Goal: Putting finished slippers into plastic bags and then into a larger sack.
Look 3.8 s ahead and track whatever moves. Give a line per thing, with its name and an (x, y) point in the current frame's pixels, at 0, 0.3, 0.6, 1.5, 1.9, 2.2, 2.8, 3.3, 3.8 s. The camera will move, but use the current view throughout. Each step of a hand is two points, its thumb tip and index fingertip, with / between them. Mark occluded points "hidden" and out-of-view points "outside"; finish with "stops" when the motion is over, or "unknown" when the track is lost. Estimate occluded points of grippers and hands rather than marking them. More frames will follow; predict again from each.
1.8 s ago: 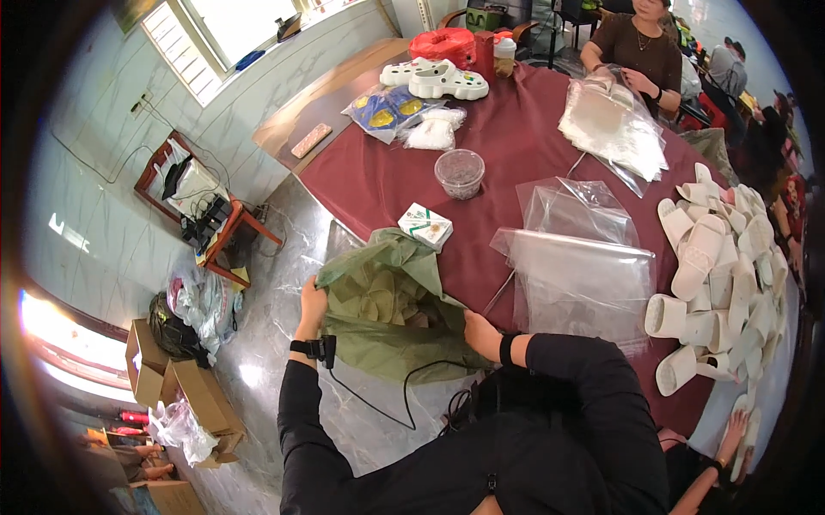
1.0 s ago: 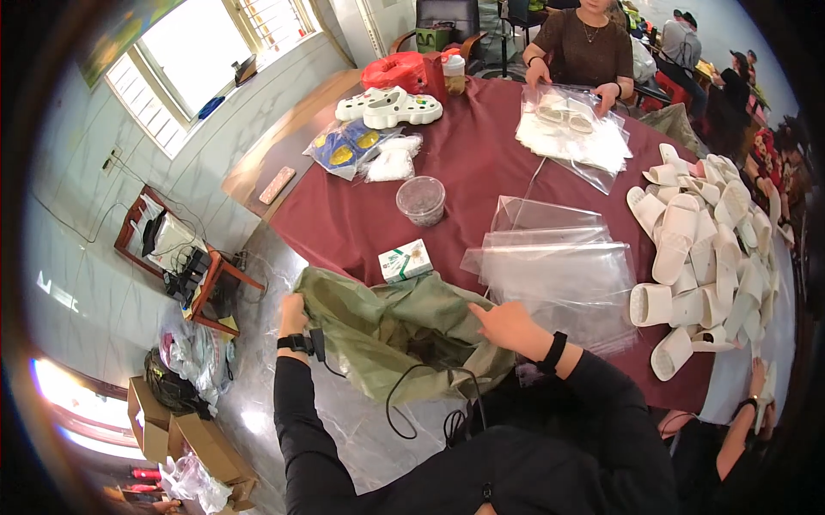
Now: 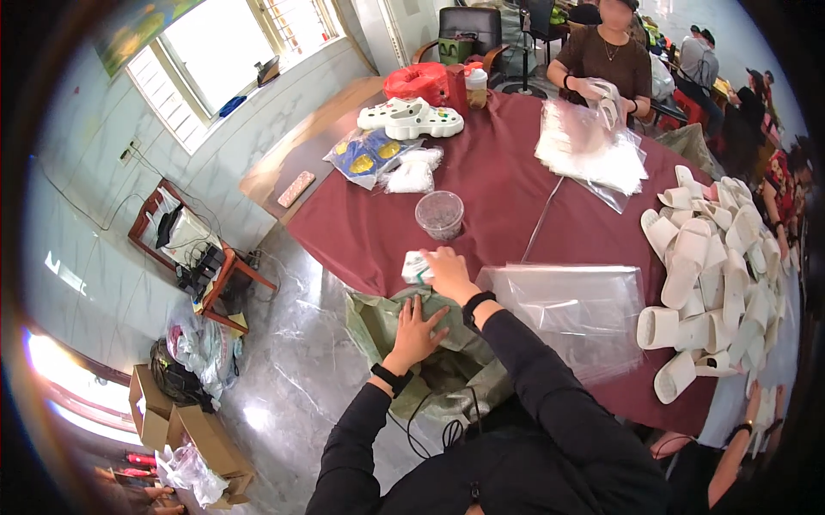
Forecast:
green woven sack: (432, 360) (439, 358) (437, 361) (465, 369) stops
white and green tissue pack: (418, 268) (418, 254) (420, 269) (438, 273) stops
stack of clear plastic bags: (567, 315) (567, 315) (567, 315) (605, 324) (608, 319) (609, 318) (603, 295) (600, 287) (603, 285)
left hand: (445, 329)/(446, 307) (444, 327)/(446, 302) (442, 328)/(441, 306) (531, 332)/(552, 292) (535, 339)/(557, 287) (532, 299)/(537, 280) (534, 225)/(530, 230) (529, 215)/(522, 217) (551, 232)/(550, 208)
right hand: (426, 279)/(421, 251) (426, 274)/(424, 246) (426, 285)/(418, 260) (580, 357)/(585, 354) (564, 345)/(577, 322) (564, 351)/(574, 326) (589, 363)/(600, 346) (562, 323)/(573, 296) (554, 310)/(565, 280)

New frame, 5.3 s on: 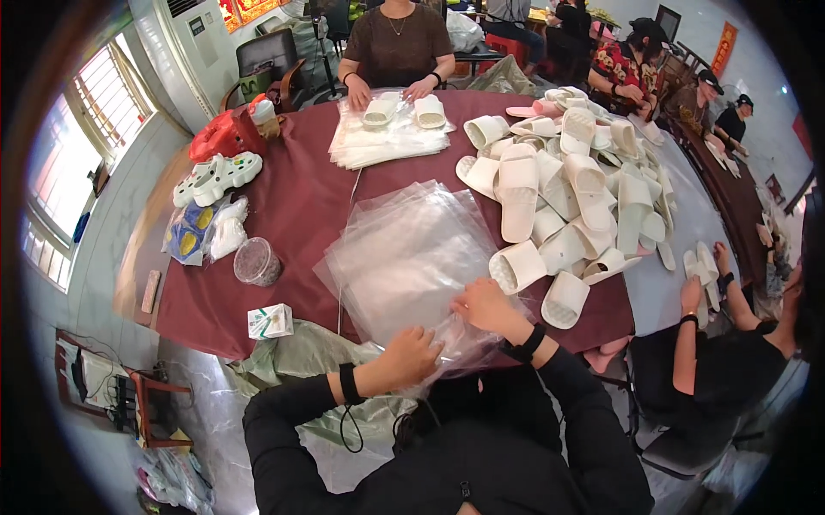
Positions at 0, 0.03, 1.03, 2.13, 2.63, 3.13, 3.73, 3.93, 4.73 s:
stack of clear plastic bags: (410, 268) (411, 268) (422, 266) hidden (432, 264) stops
clear plastic cup: (256, 261) (256, 261) (256, 261) (344, 208) (337, 222) stops
left hand: (433, 360)/(439, 339) (437, 365)/(442, 340) (379, 241)/(387, 221) (356, 229)/(347, 195) (403, 326)/(406, 300) (418, 343)/(410, 315) (404, 351)/(392, 327) (396, 360)/(387, 336) (399, 352)/(403, 330)
right hand: (456, 306)/(462, 302) (457, 310)/(463, 305) (411, 334)/(406, 300) unknown

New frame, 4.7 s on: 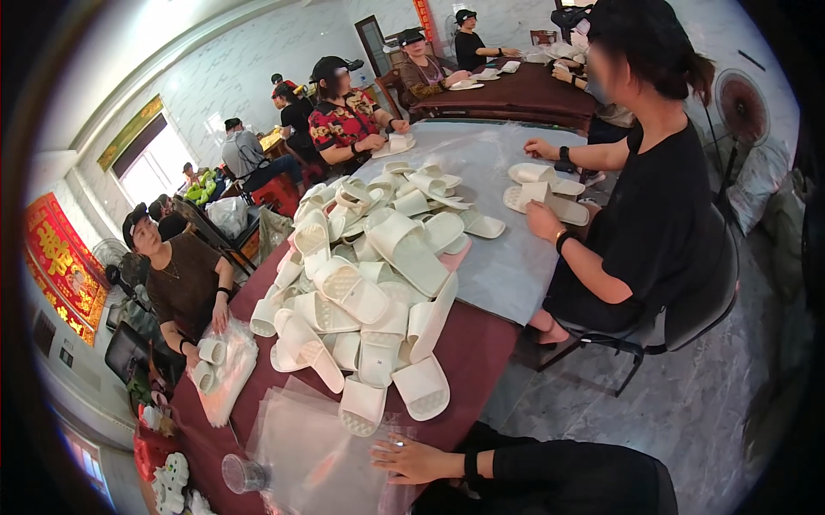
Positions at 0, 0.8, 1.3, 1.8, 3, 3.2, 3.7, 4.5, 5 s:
stack of clear plastic bags: (316, 451) (318, 455) (327, 451) (327, 450) (305, 462) (303, 466) (296, 464) (304, 451) (312, 459)
white slipper: (309, 349) (309, 349) (309, 349) (309, 349) (309, 349) (309, 349) (357, 448) (439, 488) (459, 491)
white slipper: hidden hidden hidden hidden (353, 399) (347, 404) (351, 403) (397, 443) (418, 453)
left hand: outside/(358, 501) (372, 492)/(349, 475) (394, 488)/(365, 473) (399, 489)/(370, 477) (403, 484)/(374, 473) (404, 486)/(374, 475) (397, 488)/(367, 478) (391, 496)/(369, 485) (359, 471)/(341, 460)
right hand: (390, 481)/(374, 462) (396, 471)/(374, 452) (412, 340)/(405, 309) (359, 317)/(355, 278) (391, 419)/(362, 397) (387, 426)/(363, 405) (357, 452)/(353, 444) (461, 489)/(428, 461) (474, 493)/(447, 471)

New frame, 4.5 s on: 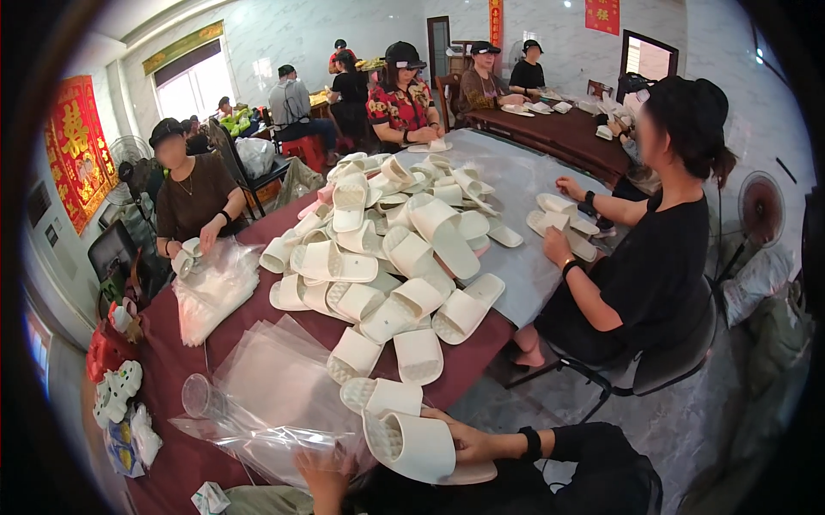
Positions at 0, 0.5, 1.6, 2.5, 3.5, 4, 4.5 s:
stack of clear plastic bags: (277, 393) (283, 405) (273, 413) (280, 414) (301, 413) (294, 397) (287, 397)
white slipper: (423, 448) (442, 455) (434, 463) (434, 465) (431, 453) (432, 451) (415, 456)
white slipper: (387, 399) (404, 414) (398, 423) (396, 421) (400, 417) (402, 414) (395, 407)
left hand: (351, 460)/(332, 445) (325, 428)/(309, 413) (350, 446)/(332, 414) (310, 417)/(273, 383) (273, 397)/(274, 388) (275, 406)/(284, 398) (273, 402)/(276, 390)
right hand: (435, 460)/(412, 423) (448, 466)/(427, 438) (455, 473)/(429, 441) (449, 472)/(427, 441) (448, 465)/(428, 440) (444, 464)/(423, 437) (432, 464)/(410, 439)

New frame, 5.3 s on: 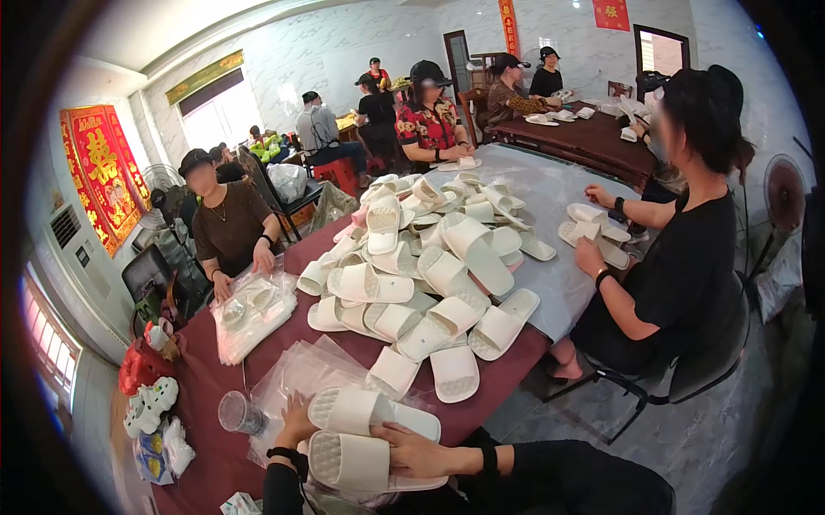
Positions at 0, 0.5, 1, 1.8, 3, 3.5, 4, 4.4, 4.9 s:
stack of clear plastic bags: (297, 380) (311, 405) stops
white slipper: (367, 463) (387, 457) (416, 495) (431, 484) (422, 496) (411, 479) (408, 466) (384, 469) (388, 471)
white slipper: (367, 412) (393, 412) (402, 451) (414, 443) (412, 453) (416, 433) (423, 418) (402, 423) (407, 422)
single clear plastic bag: hidden hidden (338, 445) (332, 448) (319, 426) (329, 421) (325, 421) stops
left hand: (330, 428)/(312, 394) (333, 455)/(317, 437) (374, 474)/(374, 456) (370, 463)/(364, 457) (356, 458)/(350, 454) (357, 457)/(349, 452) (352, 456)/(342, 443) (357, 450)/(353, 445) (375, 455)/(372, 450)
right hand: (389, 472)/(369, 451) (392, 464)/(376, 435) (434, 490)/(406, 478) (450, 485)/(425, 468) (439, 502)/(415, 483) (431, 486)/(412, 465) (427, 472)/(412, 452) (393, 472)/(386, 456) (393, 468)/(385, 453)

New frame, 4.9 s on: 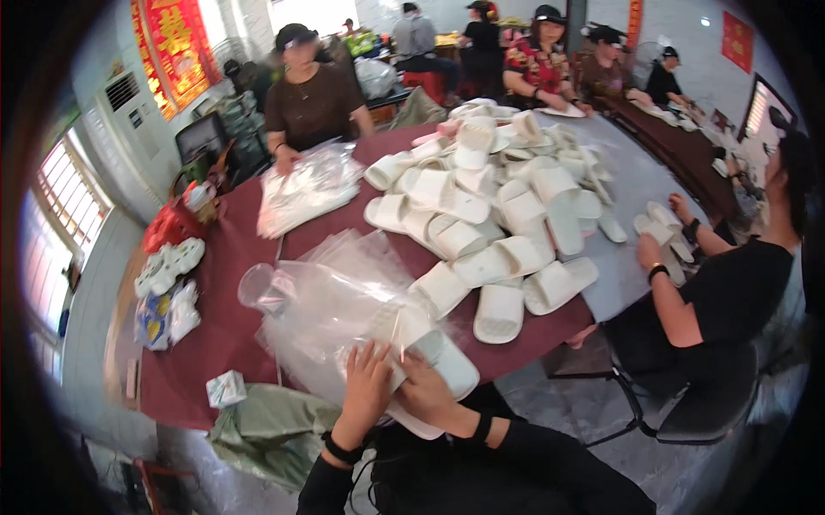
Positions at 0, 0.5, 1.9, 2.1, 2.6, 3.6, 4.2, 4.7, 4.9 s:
white slipper: (393, 393) (385, 355) (355, 360) (354, 362) (346, 366) (308, 363) (317, 404) (349, 403) (349, 402)
white slipper: (432, 348) (436, 320) (407, 346) (404, 346) (404, 360) (386, 387) (401, 411) (430, 437) (418, 433)
single clear plastic bag: (346, 322) (350, 261) (358, 306) (354, 306) (361, 338) (363, 368) (370, 405) (395, 419) (388, 416)
left hand: (388, 373)/(388, 366) (362, 376)/(340, 354) (340, 376)/(358, 374) (348, 386)/(348, 373) (325, 371)/(339, 366) (270, 386)/(280, 392) (284, 418)/(287, 431) (282, 434)/(285, 441) (279, 425)/(285, 421)
right hand: (398, 391)/(396, 373) (387, 386)/(392, 358) (434, 346)/(440, 327) (437, 339)/(442, 330) (431, 335)/(434, 329) (427, 333)/(425, 351) (477, 367)/(473, 386) (484, 405)/(479, 423) (476, 394)/(472, 414)

